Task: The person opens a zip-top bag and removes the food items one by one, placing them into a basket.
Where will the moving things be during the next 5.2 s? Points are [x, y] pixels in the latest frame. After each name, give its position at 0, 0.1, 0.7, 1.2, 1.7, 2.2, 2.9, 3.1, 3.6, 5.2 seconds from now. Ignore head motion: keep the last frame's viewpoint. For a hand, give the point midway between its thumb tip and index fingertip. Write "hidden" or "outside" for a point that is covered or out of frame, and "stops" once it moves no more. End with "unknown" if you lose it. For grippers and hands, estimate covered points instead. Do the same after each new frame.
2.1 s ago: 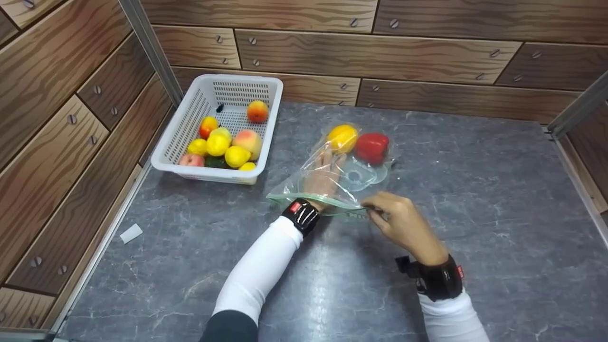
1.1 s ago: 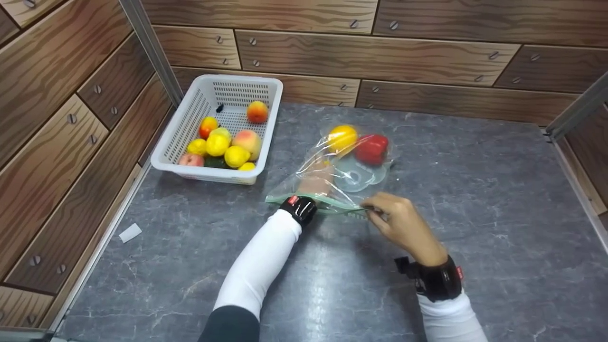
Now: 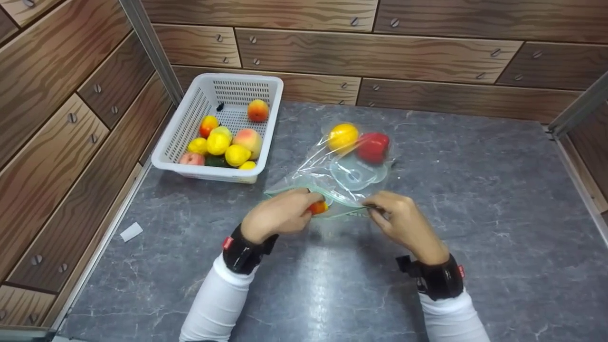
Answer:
red and yellow mango: [315, 207] [311, 207] [282, 171] [254, 145] [250, 151] [252, 155] stops
left hand: [324, 215] [322, 214] [294, 174] [268, 148] [262, 156] [263, 162] [288, 161] [304, 172] [332, 219] unknown

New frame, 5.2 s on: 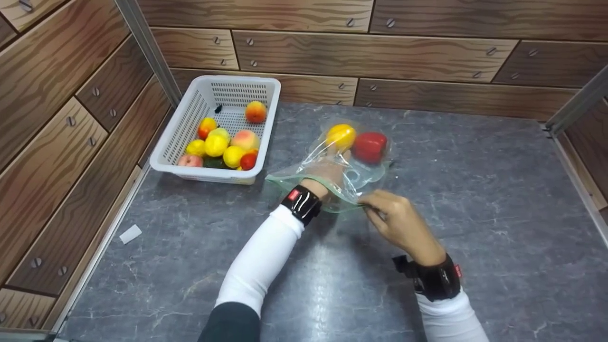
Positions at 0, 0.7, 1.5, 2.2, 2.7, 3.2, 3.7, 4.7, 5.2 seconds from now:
orange: [341, 138] [341, 133] [338, 138] [340, 161] [339, 178] [332, 189] [319, 203] [257, 155] [239, 135]

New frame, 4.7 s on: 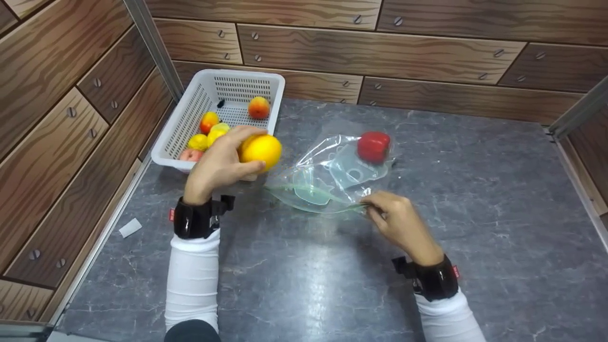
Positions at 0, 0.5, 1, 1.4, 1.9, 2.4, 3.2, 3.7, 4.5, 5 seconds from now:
clear zip-top bag with green seal: [337, 171] [335, 171] [335, 171] [335, 170] [335, 170] [336, 170] [338, 167] [338, 165] [342, 161] [350, 158]
orange: [262, 152] [243, 131] [249, 128] [250, 129] [250, 123] [252, 129] stops
left hand: [276, 154] [255, 132] [265, 130] [264, 132] [262, 130] [293, 154] [339, 214] [346, 207] [382, 170] [396, 162]

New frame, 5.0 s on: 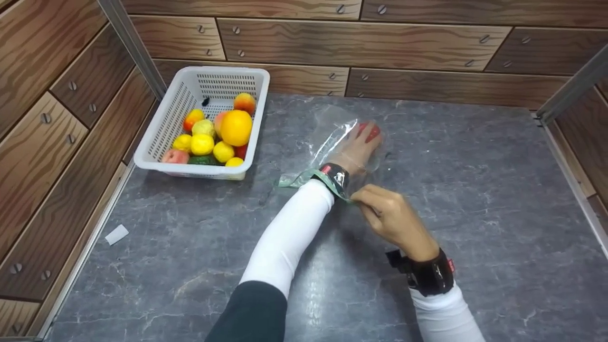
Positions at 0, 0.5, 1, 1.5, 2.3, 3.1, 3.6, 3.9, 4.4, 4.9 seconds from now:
clear zip-top bag with green seal: [337, 153] [338, 152] [337, 156] [336, 157] [335, 158] [334, 159] [330, 160] stops
red bell pepper: [367, 134] [360, 149] [353, 165] [338, 177] [315, 207] [288, 208] [253, 166] [233, 143] [208, 119] [200, 113]
left hand: [385, 154] [378, 153] [367, 167] [352, 182] [333, 207] [310, 208] [273, 165] [252, 142] [222, 120] [213, 114]

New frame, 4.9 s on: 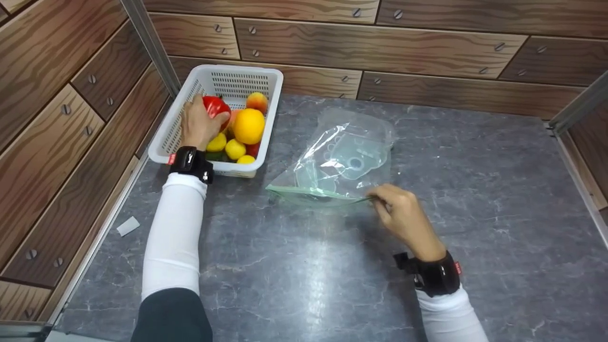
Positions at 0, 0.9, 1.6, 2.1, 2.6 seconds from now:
clear zip-top bag with green seal: [338, 161] [338, 161] [342, 160] [343, 162] [350, 164]
left hand: [227, 111] [226, 119] [258, 112] [304, 123] [332, 169]
right hand: [376, 202] [376, 203] [386, 204] [388, 207] [390, 216]

